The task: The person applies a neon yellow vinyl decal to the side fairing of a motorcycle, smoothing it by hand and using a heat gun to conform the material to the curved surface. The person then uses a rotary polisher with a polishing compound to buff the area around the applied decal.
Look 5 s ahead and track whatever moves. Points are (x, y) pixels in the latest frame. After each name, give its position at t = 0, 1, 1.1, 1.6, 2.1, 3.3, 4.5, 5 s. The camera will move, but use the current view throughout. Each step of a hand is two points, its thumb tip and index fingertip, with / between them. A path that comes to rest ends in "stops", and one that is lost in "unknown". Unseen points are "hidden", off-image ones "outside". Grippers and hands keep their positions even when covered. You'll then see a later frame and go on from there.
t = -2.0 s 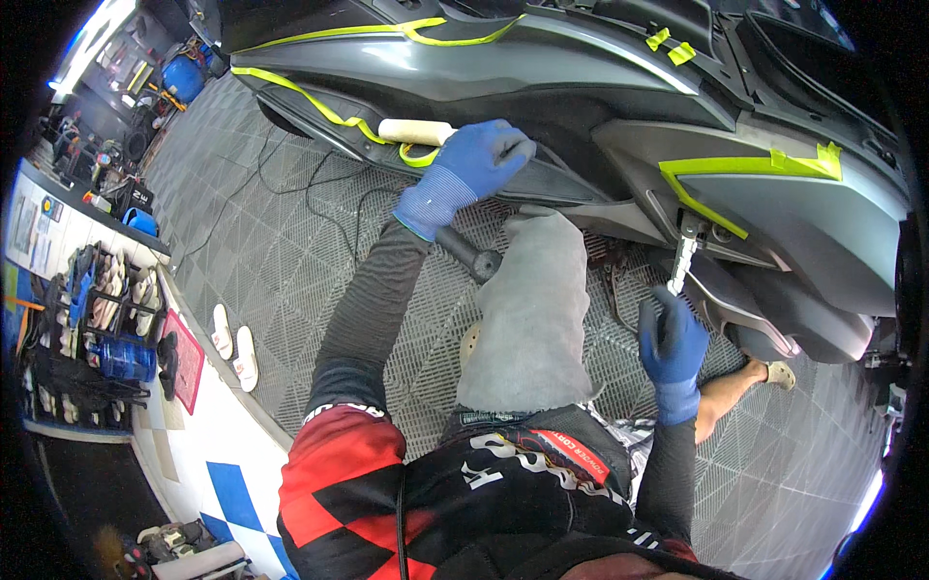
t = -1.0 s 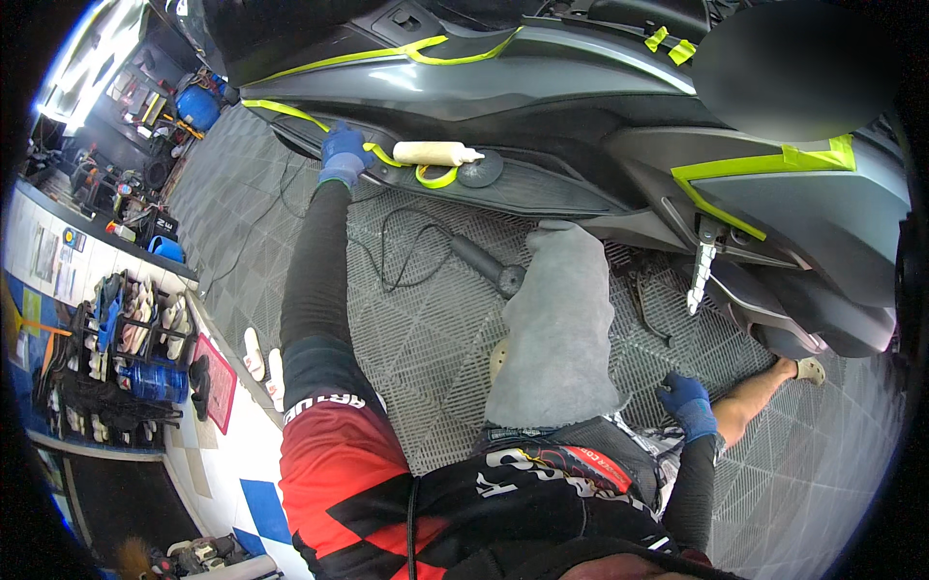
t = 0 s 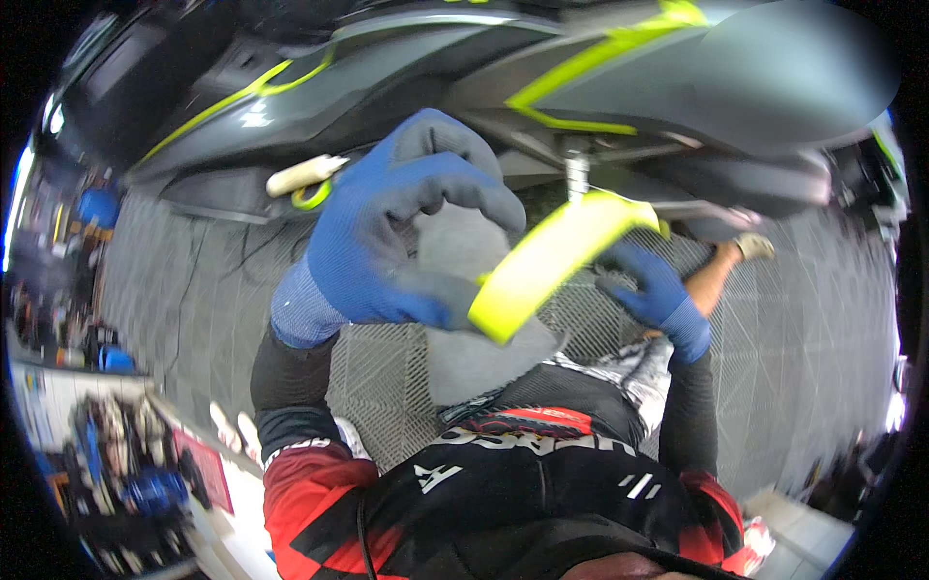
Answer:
neon yellow tape strip: (559, 249) (648, 300) (633, 294) (740, 254) (728, 229) (771, 312) (771, 310) (698, 323)
left hand: (502, 309)/(507, 213) (646, 308)/(728, 157) (647, 298)/(724, 150) (627, 236)/(629, 141) (655, 243)/(653, 206) (662, 296)/(665, 287) (703, 310)/(707, 322) (661, 319)/(668, 301)
right hand: (611, 289)/(609, 262) (691, 282)/(648, 277) (683, 279)/(654, 280) (714, 245)/(727, 250) (760, 227)/(750, 238) (862, 280)/(859, 277) (866, 331)/(854, 277) (784, 359)/(777, 351)

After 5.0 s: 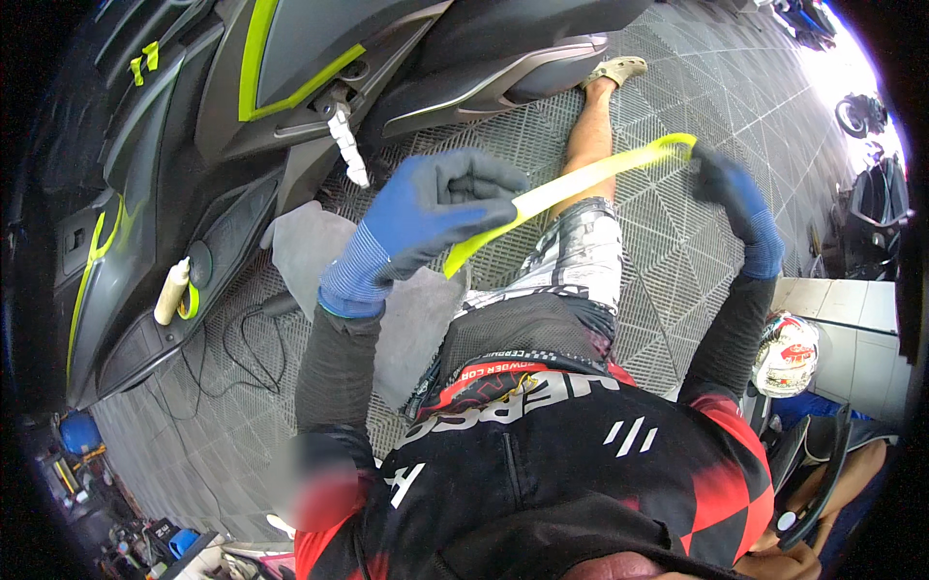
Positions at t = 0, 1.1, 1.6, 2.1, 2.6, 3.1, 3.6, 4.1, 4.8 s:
neon yellow tape strip: (588, 177) (424, 43) (415, 28) (441, 50) (447, 74) (399, 32) (395, 29) stops
left hand: (514, 214)/(517, 185) (362, 90)/(339, 76) (357, 69)/(346, 66) (374, 92)/(337, 45) (378, 99)/(363, 81) (354, 55)/(322, 72) (361, 51)/(327, 76) (346, 64)/(318, 89) (368, 93)/(341, 62)
right hand: (712, 159)/(700, 154) (472, 35)/(482, 41) (466, 13)/(489, 10) (491, 67)/(505, 43) (501, 70)/(511, 49) (428, 26)/(457, 11) (434, 8)/(478, 10) stops

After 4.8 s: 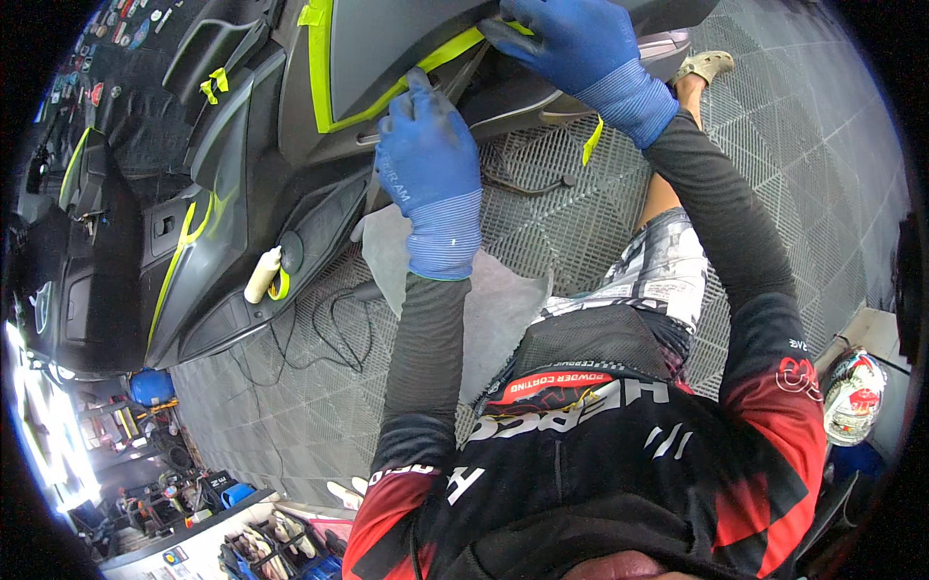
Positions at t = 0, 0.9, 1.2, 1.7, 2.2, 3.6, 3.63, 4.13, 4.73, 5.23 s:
neon yellow tape strip: (456, 46) (465, 41) (468, 36) (497, 22) (507, 17) (535, 13) (546, 13) (654, 111) (648, 135) (721, 158)
left hand: (443, 103)/(413, 73) (495, 106)/(438, 55) (503, 96)/(450, 44) (496, 95)/(460, 36) (483, 99)/(463, 36) (486, 28)/(482, 22) (486, 28)/(483, 25) (521, 79)/(564, 59) (556, 89)/(572, 76) (506, 108)/(514, 95)
right hand: (492, 23)/(534, 22) (501, 21)/(537, 23) (498, 22)/(535, 25) (553, 8)/(566, 6) (557, 0)/(578, 1) (545, 6)/(556, 17) (558, 8)/(565, 20) (648, 34)/(633, 37) (656, 50)/(639, 52) (738, 88)/(715, 74)

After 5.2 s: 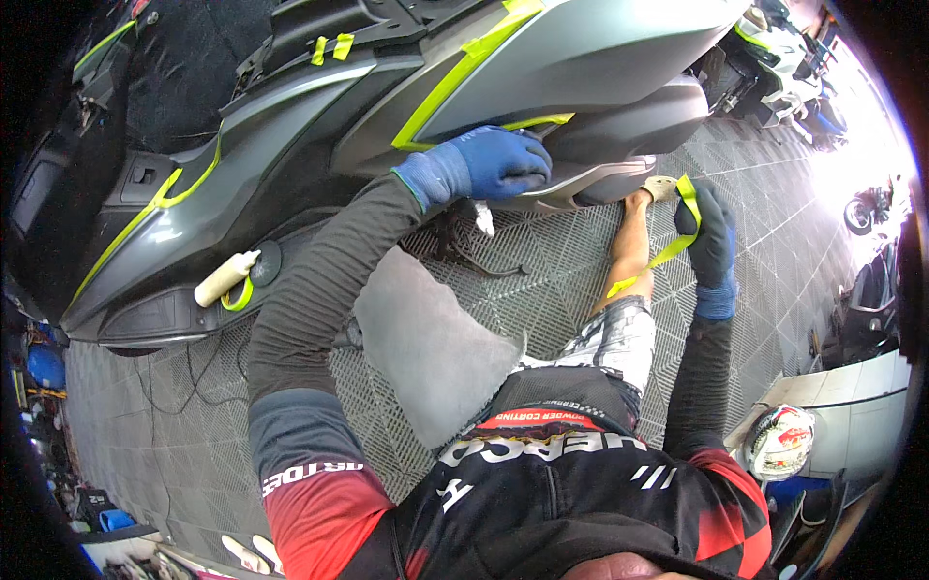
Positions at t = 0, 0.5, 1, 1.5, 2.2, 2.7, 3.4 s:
neon yellow tape strip: (679, 242) (652, 280) (564, 271) (628, 272) (761, 228) (766, 144) (755, 107)
left hand: (536, 184)/(541, 175) (320, 318)/(336, 326) (518, 411)/(526, 420) (565, 370)/(568, 379) (481, 265)/(450, 256) (743, 112)/(731, 68) (754, 74)/(755, 64)
right hand: (699, 195)/(684, 185) (660, 215)/(648, 212) (578, 270)/(568, 277) (645, 269)/(639, 272) (749, 191)/(735, 191) (772, 113)/(751, 96) (752, 92)/(728, 67)

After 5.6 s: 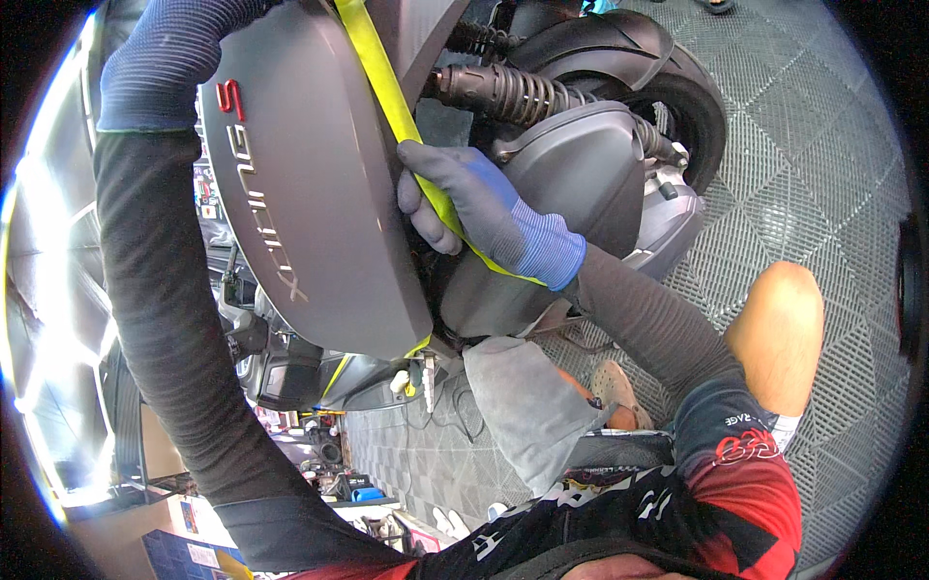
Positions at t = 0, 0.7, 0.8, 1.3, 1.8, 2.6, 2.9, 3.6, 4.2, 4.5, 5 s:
neon yellow tape strip: (395, 109) (393, 110) (403, 105) (404, 131) (419, 128) (610, 145) (548, 247) (535, 365) (528, 348) stops
right hand: (410, 145)/(410, 208) (412, 146)/(411, 205) (412, 145)/(411, 206) (409, 148)/(411, 210) (421, 136)/(429, 192) (548, 97)/(577, 162) (558, 316)/(610, 316) (549, 408)/(592, 413) (555, 379)/(592, 393) (552, 368)/(596, 386) (546, 369)/(587, 396)

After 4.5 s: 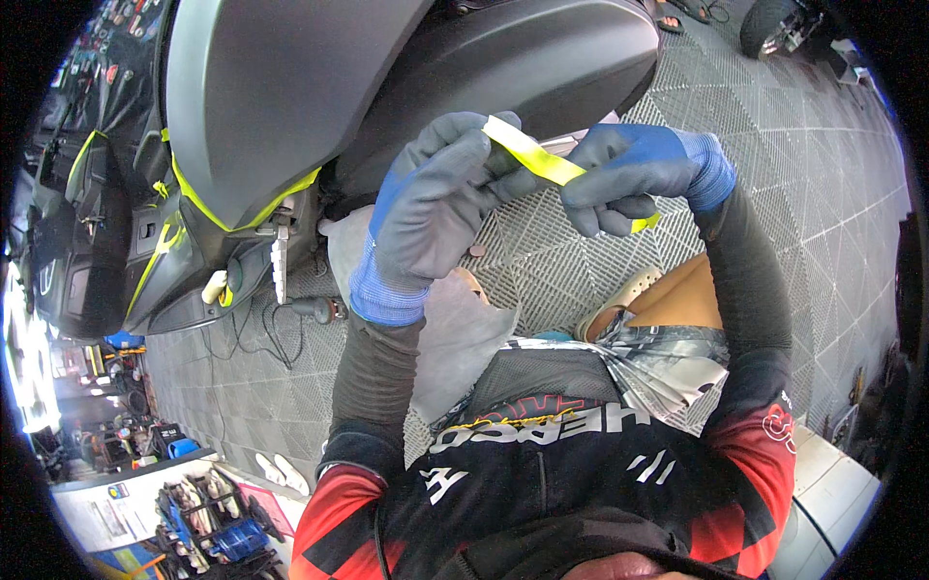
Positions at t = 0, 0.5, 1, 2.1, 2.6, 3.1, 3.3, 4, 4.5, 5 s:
neon yellow tape strip: (546, 162) (541, 169) (531, 141) (544, 173) (544, 189) (563, 195) (595, 156) (579, 196) (550, 190) (547, 106)
left hand: (456, 143)/(487, 121) (457, 130)/(476, 107) (463, 138)/(478, 102) (478, 141)/(477, 115) (525, 183)/(518, 162) (521, 174)/(519, 159) (471, 149)/(466, 114) (519, 159)/(531, 149) (525, 168)/(519, 155) (505, 119)/(492, 108)
right hand: (567, 197)/(596, 234) (560, 196)/(583, 247) (545, 155)/(553, 228) (555, 164)/(507, 193) (561, 180)/(538, 154) (560, 162)/(551, 161) (587, 122)/(577, 128) (560, 159)/(556, 158) (553, 179)/(558, 166) (566, 116)/(575, 79)

